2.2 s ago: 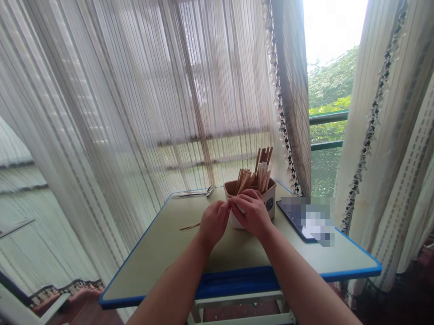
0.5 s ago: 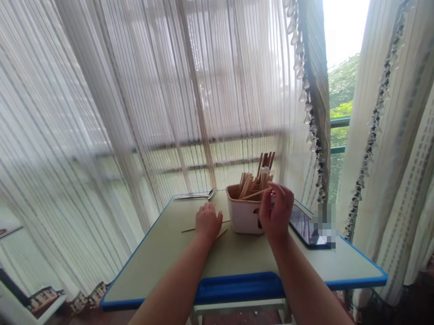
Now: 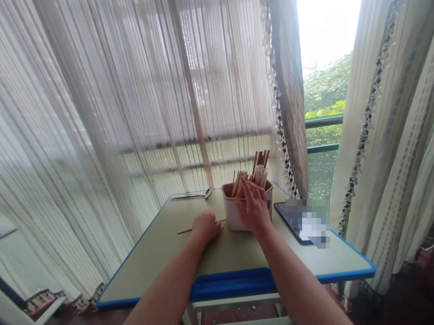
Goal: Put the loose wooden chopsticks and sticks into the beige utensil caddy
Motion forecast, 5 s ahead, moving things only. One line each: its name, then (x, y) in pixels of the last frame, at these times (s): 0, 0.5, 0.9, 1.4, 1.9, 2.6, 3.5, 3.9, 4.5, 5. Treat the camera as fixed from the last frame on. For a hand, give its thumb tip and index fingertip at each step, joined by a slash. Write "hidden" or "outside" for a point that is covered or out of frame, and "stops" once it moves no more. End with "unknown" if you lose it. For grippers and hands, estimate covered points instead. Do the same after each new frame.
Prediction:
thin wooden stick: (201, 227) (189, 235) (202, 223) (206, 207) (209, 196) (226, 203) (263, 191) (247, 191) (243, 189) (240, 189)
left hand: (216, 222)/(214, 221) (212, 224)/(211, 223) (213, 220)/(214, 218) (211, 206)/(214, 201) (208, 205)/(210, 196) (221, 214)/(225, 206) (220, 209)/(218, 199) (224, 213)/(224, 201) (226, 215)/(223, 193) (226, 215)/(223, 194)
right hand: (238, 198)/(242, 178) (241, 198)/(246, 180) (243, 199)/(249, 182) (240, 205)/(237, 200) (243, 203)/(240, 197) (247, 197)/(244, 189) (278, 198)/(274, 194) (251, 194)/(246, 191) (245, 193)/(242, 191) (243, 194)/(240, 190)

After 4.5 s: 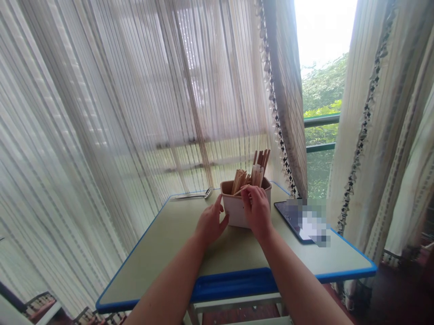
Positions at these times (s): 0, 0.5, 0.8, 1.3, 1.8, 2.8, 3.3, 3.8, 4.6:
left hand: (226, 215)/(222, 193) (226, 215)/(223, 194) (226, 216)/(222, 195) (223, 214)/(219, 194) (221, 213)/(217, 193) (221, 219)/(218, 209) (218, 228)/(216, 222) (217, 228)/(215, 224) (214, 223)/(214, 222)
right hand: (245, 193)/(241, 192) (243, 194)/(240, 190) (241, 197)/(241, 181) (231, 199)/(232, 181) (221, 203)/(219, 185) (224, 207)/(222, 192) (227, 207)/(222, 193) (228, 207)/(223, 195) (234, 202)/(230, 202)

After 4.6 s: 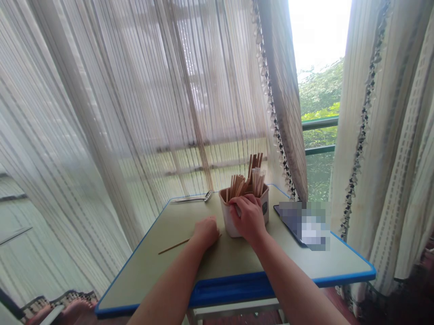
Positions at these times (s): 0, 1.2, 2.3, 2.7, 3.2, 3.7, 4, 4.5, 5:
thin wooden stick: (186, 241) (195, 232) (206, 227) (205, 229) (207, 219) (207, 200) (220, 201) (230, 209) (273, 201)
left hand: (214, 227)/(214, 225) (219, 209)/(220, 212) (218, 208)/(219, 212) (212, 222)/(207, 222) (205, 222)/(207, 216) (203, 206)/(200, 193) (213, 213)/(215, 203) (219, 219)/(223, 211) (220, 215)/(223, 203)
right hand: (234, 205)/(230, 205) (234, 205)/(231, 205) (234, 205)/(230, 205) (234, 205)/(230, 204) (235, 205)/(231, 205) (234, 204)/(231, 204) (235, 206)/(234, 194) (231, 215)/(230, 208) (278, 204)/(274, 202)

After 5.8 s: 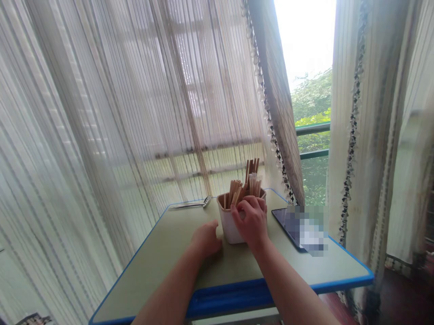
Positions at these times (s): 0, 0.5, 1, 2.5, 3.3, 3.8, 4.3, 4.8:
thin wooden stick: hidden (185, 258) (185, 256) hidden (193, 240) (190, 234) (191, 230) (191, 231)
left hand: (216, 240)/(218, 228) (214, 237)/(219, 228) (213, 234)/(219, 230) (213, 222)/(214, 223) (213, 221)/(217, 218) (208, 226)/(216, 218) (208, 225)/(217, 220) (211, 223)/(217, 221)
right hand: (234, 206)/(238, 212) (240, 209)/(244, 221) (239, 210)/(243, 222) (237, 212)/(241, 223) stops

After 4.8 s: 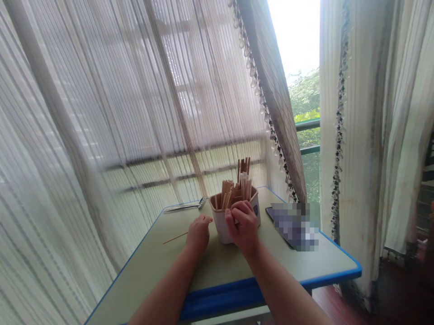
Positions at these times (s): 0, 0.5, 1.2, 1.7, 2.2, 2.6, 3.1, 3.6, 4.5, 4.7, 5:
thin wooden stick: (186, 233) (192, 231) (195, 224) (195, 224) (197, 225) (200, 224) (219, 211) (232, 208) (239, 206) (243, 204) (246, 204)
left hand: (206, 224)/(212, 222) (206, 216)/(209, 208) (208, 221)/(213, 213) (211, 222)/(216, 215) (213, 224)/(217, 215) (213, 222)/(216, 214) (212, 218)/(214, 216) (213, 220)/(213, 213) (218, 220)/(214, 203) stops
right hand: (228, 211)/(231, 223) (225, 213)/(229, 225) (226, 213)/(223, 208) (222, 215)/(219, 212) (224, 215)/(220, 212) (224, 214)/(221, 212) (231, 210)/(230, 197) (246, 208)/(252, 194) (253, 210)/(256, 201) (258, 209)/(261, 200) (264, 205)/(266, 201)

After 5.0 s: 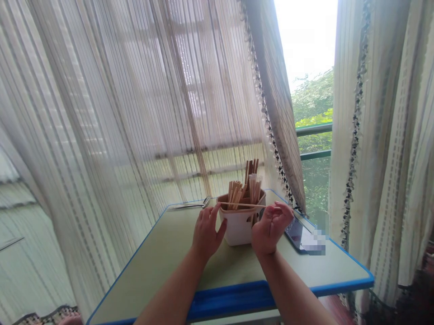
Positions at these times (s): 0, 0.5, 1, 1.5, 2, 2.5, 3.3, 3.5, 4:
beige utensil caddy: (241, 219) (241, 219) (241, 219) (241, 219) (241, 219) (240, 211) (237, 218) (236, 220) (222, 217)
thin wooden stick: (254, 206) (256, 207) (243, 205) (234, 196) hidden hidden hidden hidden hidden
left hand: (223, 220)/(221, 203) (223, 220)/(220, 203) (222, 221)/(220, 202) (223, 222)/(220, 205) (223, 225)/(217, 206) (234, 235)/(227, 215) (230, 235)/(227, 217) (229, 236)/(225, 217) (210, 229)/(211, 217)
right hand: (273, 208)/(275, 203) (274, 209)/(273, 207) (247, 207)/(245, 199) (232, 211)/(226, 198) (236, 210)/(241, 193) (233, 213)/(241, 194) (252, 197)/(257, 185) (246, 202)/(256, 190) (229, 214)/(241, 196)

